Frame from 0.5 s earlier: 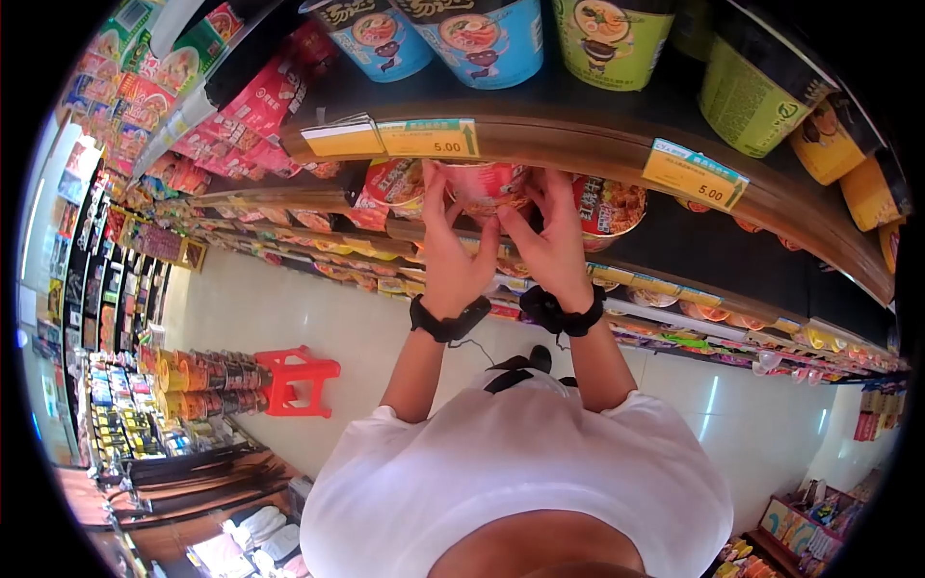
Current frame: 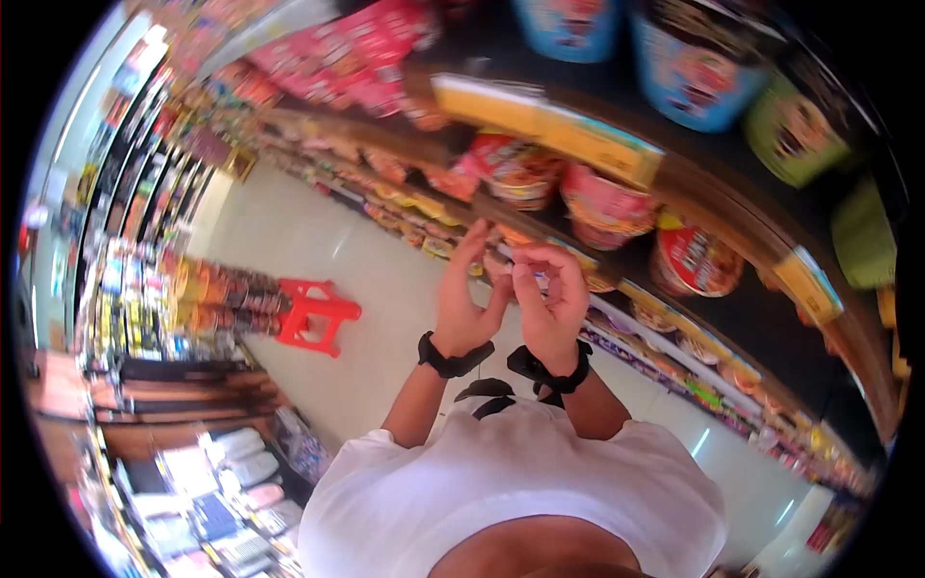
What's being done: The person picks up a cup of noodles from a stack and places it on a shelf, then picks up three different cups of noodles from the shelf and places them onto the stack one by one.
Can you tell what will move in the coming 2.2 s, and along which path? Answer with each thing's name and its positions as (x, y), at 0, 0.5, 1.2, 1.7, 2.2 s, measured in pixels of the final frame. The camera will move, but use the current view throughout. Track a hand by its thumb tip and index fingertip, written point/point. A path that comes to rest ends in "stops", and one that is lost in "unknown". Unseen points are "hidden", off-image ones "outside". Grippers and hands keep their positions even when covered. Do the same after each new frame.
left hand: (502, 273)/(481, 233) (286, 377)/(256, 359) (228, 378)/(206, 368) (186, 330)/(170, 323) (165, 290)/(158, 290)
right hand: (523, 265)/(530, 247) (267, 393)/(258, 372) (205, 388)/(205, 373) (172, 336)/(172, 322) (158, 279)/(165, 267)

